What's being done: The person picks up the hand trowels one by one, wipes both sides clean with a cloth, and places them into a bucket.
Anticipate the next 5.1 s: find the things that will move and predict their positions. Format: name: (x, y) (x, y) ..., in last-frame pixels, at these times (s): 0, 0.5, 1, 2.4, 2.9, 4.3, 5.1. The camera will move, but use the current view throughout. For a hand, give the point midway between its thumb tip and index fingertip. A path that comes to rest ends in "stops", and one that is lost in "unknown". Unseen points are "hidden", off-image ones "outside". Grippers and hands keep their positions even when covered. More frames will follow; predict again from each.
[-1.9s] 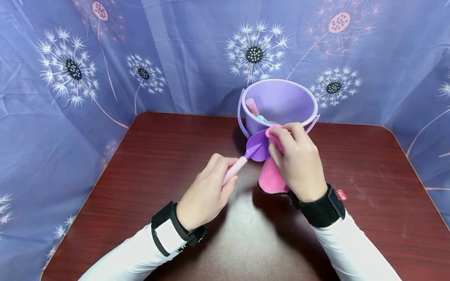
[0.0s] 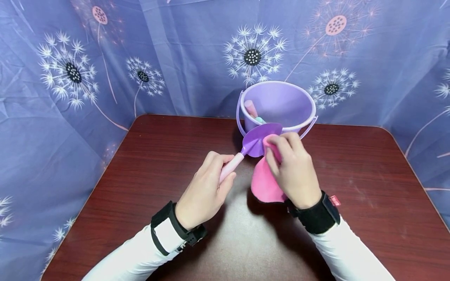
pink cloth: (266, 176) (258, 184) (277, 161) (262, 169) (274, 165) (269, 179) (283, 165)
right hand: (270, 143) (259, 150) (285, 125) (264, 134) (283, 128) (266, 148) (290, 131)

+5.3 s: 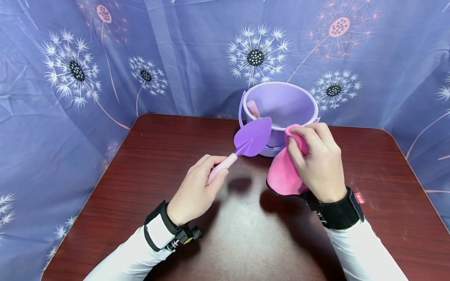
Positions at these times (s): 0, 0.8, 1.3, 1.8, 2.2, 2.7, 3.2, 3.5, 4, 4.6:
purple trowel with pink handle: (240, 151) (236, 146) (239, 149) (243, 159) (246, 163) (246, 163) (244, 153) (243, 153) (246, 158) (243, 148)
pink cloth: (285, 168) (283, 172) (273, 176) (258, 181) (267, 173) (277, 165) (257, 181) (257, 183) (279, 163) (266, 177)
left hand: (230, 166) (227, 164) (230, 164) (236, 169) (236, 174) (235, 174) (234, 166) (233, 166) (233, 171) (232, 164)
right hand: (293, 133) (288, 137) (273, 141) (250, 151) (267, 136) (281, 130) (255, 151) (253, 153) (283, 130) (268, 145)

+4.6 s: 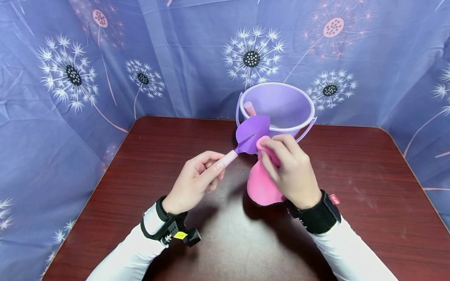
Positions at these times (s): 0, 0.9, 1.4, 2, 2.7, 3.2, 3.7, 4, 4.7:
purple trowel with pink handle: (239, 149) (244, 156) (244, 159) (240, 145) (242, 151) (245, 159) (245, 152) (246, 158) (248, 164)
pink cloth: (263, 177) (262, 174) (272, 165) (255, 179) (265, 174) (275, 163) (263, 178) (256, 181) (270, 172)
left hand: (228, 165) (233, 170) (231, 173) (231, 161) (231, 167) (233, 173) (234, 167) (239, 169) (238, 176)
right hand: (264, 146) (265, 140) (281, 129) (256, 149) (270, 140) (280, 129) (263, 145) (255, 150) (277, 132)

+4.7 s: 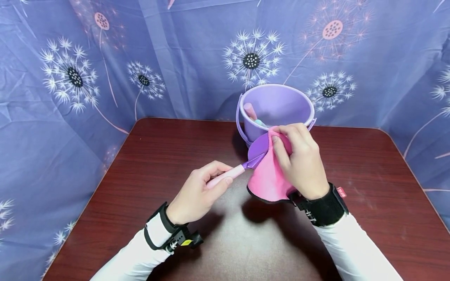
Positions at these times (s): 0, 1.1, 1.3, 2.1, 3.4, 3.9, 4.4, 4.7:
purple trowel with pink handle: (247, 165) (235, 140) (234, 128) (255, 93) (267, 111) (265, 117) (265, 121) (265, 122)
pink cloth: (269, 173) (279, 178) (283, 186) (279, 198) (279, 202) stops
left hand: (237, 177) (222, 152) (223, 137) (250, 92) (269, 103) (268, 108) (268, 115) (269, 115)
right hand: (276, 133) (282, 143) (283, 151) (278, 165) (276, 169) stops

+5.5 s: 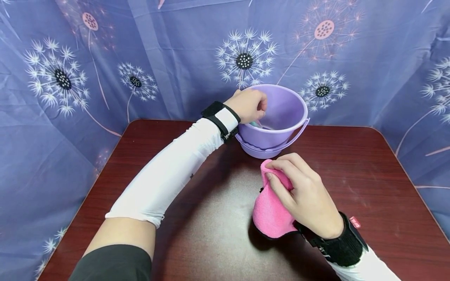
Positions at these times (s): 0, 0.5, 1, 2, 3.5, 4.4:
pink cloth: (272, 205) (272, 204) (275, 201) (293, 183) (270, 190) (257, 188)
left hand: (266, 112) (270, 100) (250, 99) (198, 134) (195, 154) (193, 153)
right hand: (268, 172) (269, 171) (272, 168) (294, 150) (249, 172) (246, 169)

